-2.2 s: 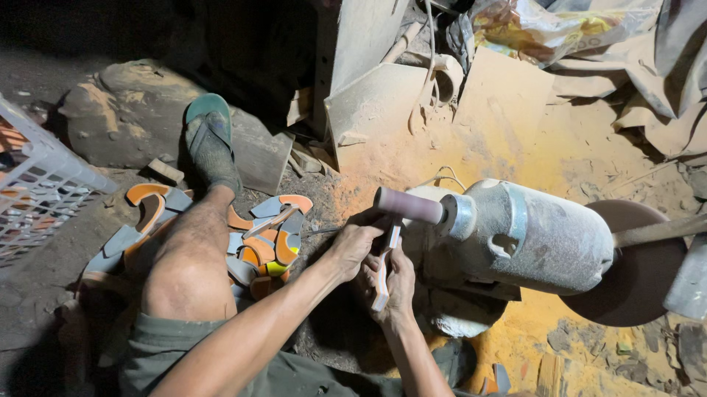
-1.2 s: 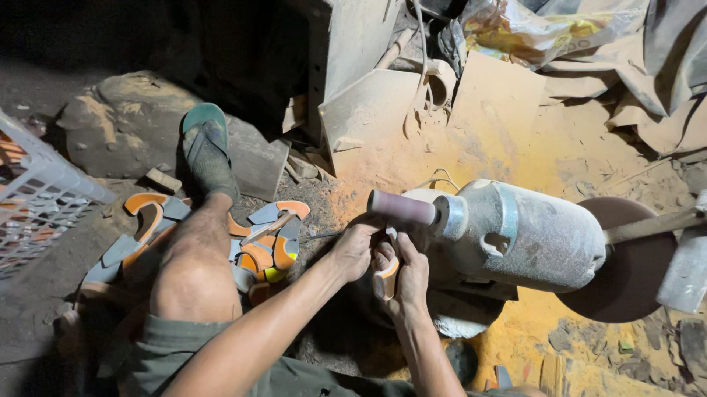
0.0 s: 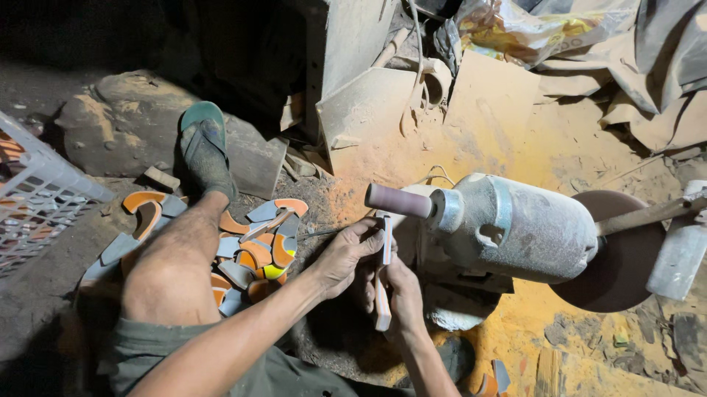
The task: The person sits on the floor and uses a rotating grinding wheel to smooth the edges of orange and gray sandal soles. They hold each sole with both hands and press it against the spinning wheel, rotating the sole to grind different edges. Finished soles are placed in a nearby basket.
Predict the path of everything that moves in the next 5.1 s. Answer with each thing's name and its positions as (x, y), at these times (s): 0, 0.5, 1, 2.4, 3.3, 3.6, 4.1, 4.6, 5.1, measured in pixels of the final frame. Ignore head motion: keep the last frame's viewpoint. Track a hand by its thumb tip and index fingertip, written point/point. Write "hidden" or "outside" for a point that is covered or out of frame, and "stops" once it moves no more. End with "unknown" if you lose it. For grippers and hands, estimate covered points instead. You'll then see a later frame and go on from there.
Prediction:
orange and gray curved sole piece: (384, 270) (386, 247) (382, 248) hidden hidden hidden hidden hidden hidden
orange and gray curved sole piece: hidden hidden hidden (302, 309) (380, 246) (382, 244) (379, 239) (386, 217) (385, 192)
left hand: (381, 234)/(391, 233) (375, 212)/(391, 215) (374, 205)/(386, 206) (320, 303)/(315, 282) (383, 221)/(392, 228) (383, 221)/(394, 226) (379, 215)/(386, 212) (380, 173)/(389, 179) (381, 169)/(387, 169)
right hand: (391, 257)/(374, 268) (391, 224)/(380, 238) (389, 226)/(374, 240) (383, 349)/(387, 316) (365, 272)/(364, 262) (369, 274)/(367, 261) (361, 267)/(361, 261) (373, 232)/(376, 248) (377, 231)/(376, 244)

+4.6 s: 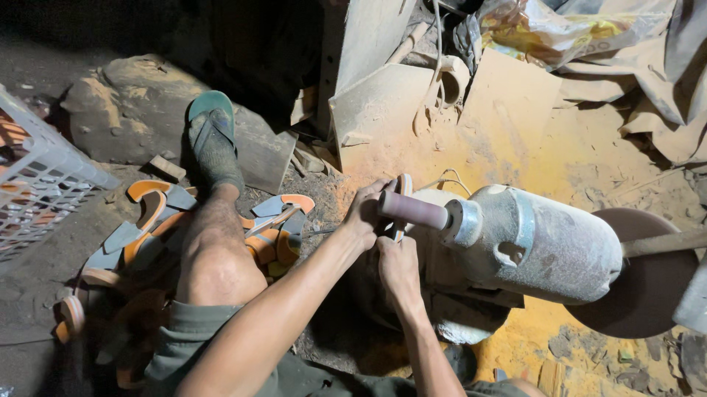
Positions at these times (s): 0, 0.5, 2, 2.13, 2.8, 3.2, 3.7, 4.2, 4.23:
orange and gray curved sole piece: (399, 224) (398, 197) (392, 251) (391, 250) (394, 220) (399, 188) (394, 253) (382, 267) (381, 267)
left hand: (394, 178)/(403, 184) (395, 174)/(401, 173) (398, 231)/(407, 219) (395, 230)/(402, 216) (389, 182)/(392, 186) (390, 170)/(389, 171) (388, 226)/(393, 218) (394, 232)/(401, 232) (393, 231)/(401, 229)
right hand: (384, 240)/(387, 256) (388, 238)/(387, 251) (349, 263)/(350, 252) (349, 264)/(349, 254) (374, 247)/(372, 251) (385, 233)/(376, 243) (359, 280)/(355, 286) (332, 273)/(333, 265) (332, 272)/(333, 265)

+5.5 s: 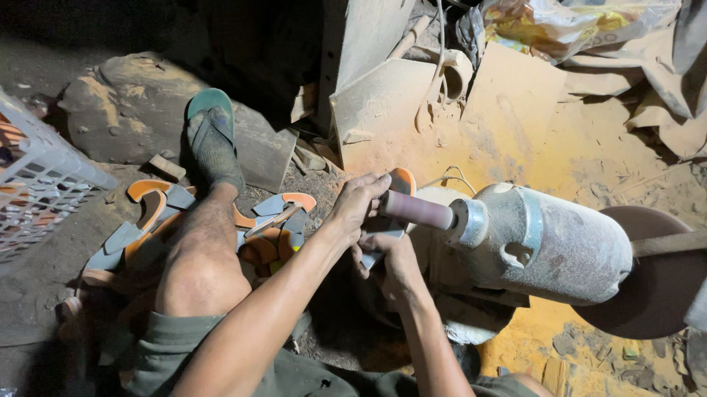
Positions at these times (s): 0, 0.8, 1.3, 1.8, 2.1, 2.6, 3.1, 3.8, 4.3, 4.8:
orange and gray curved sole piece: (387, 224) (392, 265) (401, 261) (405, 261) (406, 260) (404, 237) (406, 227) (406, 263) (401, 270) (397, 267)
left hand: (388, 179)/(395, 183) (387, 231)/(400, 232) (385, 234)/(407, 237) (384, 233)/(410, 251) (391, 223)/(404, 223) (397, 185)/(405, 186) (399, 165)/(411, 170) (393, 227)/(407, 227) (390, 238)/(409, 238) (394, 222)/(408, 221)
right hand: (367, 240)/(361, 241) (362, 295)/(366, 283) (418, 276)/(414, 291) (424, 271)/(415, 278) (422, 263)/(414, 280) (418, 239)/(402, 248) (414, 234)/(405, 233) (421, 268)/(408, 280) (415, 282)/(407, 296) (411, 266)/(395, 279)

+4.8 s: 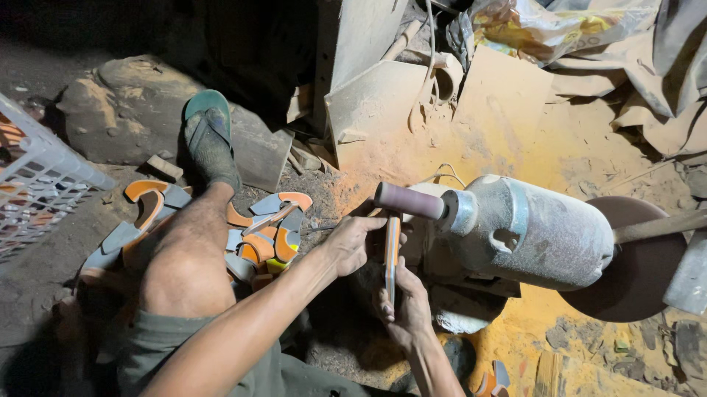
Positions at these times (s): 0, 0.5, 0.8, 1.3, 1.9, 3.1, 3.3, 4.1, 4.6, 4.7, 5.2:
orange and gray curved sole piece: (391, 259) (396, 225) (397, 224) (390, 256) (394, 267) (386, 257) (385, 257) (386, 270) (368, 242) (373, 245) (381, 236)
left hand: (387, 215)/(401, 214) (389, 172)/(390, 178) (392, 170)/(398, 176) (386, 221)/(398, 220) (388, 242)/(404, 237) (380, 216)/(384, 228) (379, 218)/(392, 213) (388, 225)/(406, 241) (373, 197)/(383, 200) (378, 207)/(390, 205) (384, 212)/(396, 202)
right hand: (404, 258)/(389, 271) (398, 232)/(391, 240) (398, 233)/(390, 242) (402, 257)/(389, 268) (403, 275)/(387, 284) (397, 234)/(385, 239) (396, 237)/(384, 242) (407, 249)/(381, 262) (349, 265)/(352, 267) (350, 267)/(355, 261) (367, 260)/(367, 253)

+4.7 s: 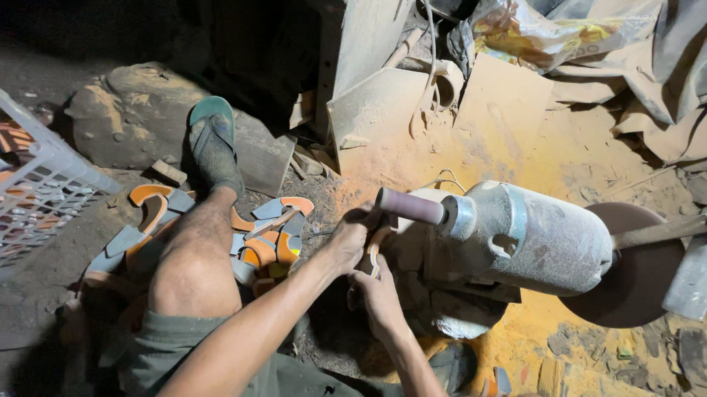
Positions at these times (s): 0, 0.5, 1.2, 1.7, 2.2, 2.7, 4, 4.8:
orange and gray curved sole piece: (374, 247) (382, 238) (377, 249) (408, 193) (412, 190) (410, 191) (398, 242) (401, 240)
left hand: (379, 209)/(391, 207) (385, 214)/(397, 204) (380, 217)/(390, 210) (386, 215)/(397, 209) (394, 205)/(403, 198) (389, 216)/(401, 209) (385, 234)/(395, 239) (383, 231)/(391, 241)
right hand: (351, 269)/(356, 263) (368, 262)/(368, 255) (362, 279)/(363, 274) (382, 239)/(385, 256) (388, 226)/(385, 246) (385, 235)/(386, 251) (389, 255)/(403, 266) (394, 255)/(407, 263)

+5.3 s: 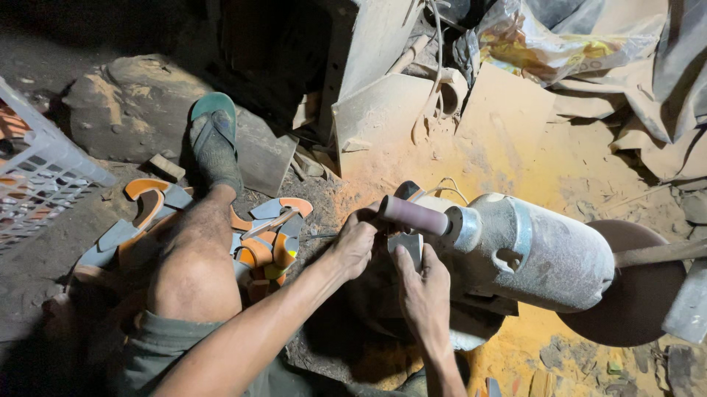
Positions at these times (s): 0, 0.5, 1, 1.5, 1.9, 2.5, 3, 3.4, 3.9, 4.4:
orange and gray curved sole piece: (404, 234) (405, 237) (398, 255) (406, 234) (405, 236) (398, 261) (387, 247) (395, 243) (400, 232) (394, 260)
left hand: (385, 214)/(395, 216) (381, 227)/(393, 219) (377, 240)/(382, 243) (393, 208)/(401, 208) (390, 209)/(399, 208) (379, 238)/(382, 244) (377, 198)/(386, 208) (395, 179)/(405, 178) (398, 167)/(411, 165) (394, 200)/(407, 208)
right hand: (401, 249)/(401, 251) (399, 254)/(400, 256) (404, 272)/(400, 266) (398, 245)/(393, 247) (401, 247)/(395, 246) (408, 279)/(401, 278) (394, 271)/(393, 271) (407, 247)/(393, 249) (409, 240)/(398, 244) (403, 265)/(385, 259)

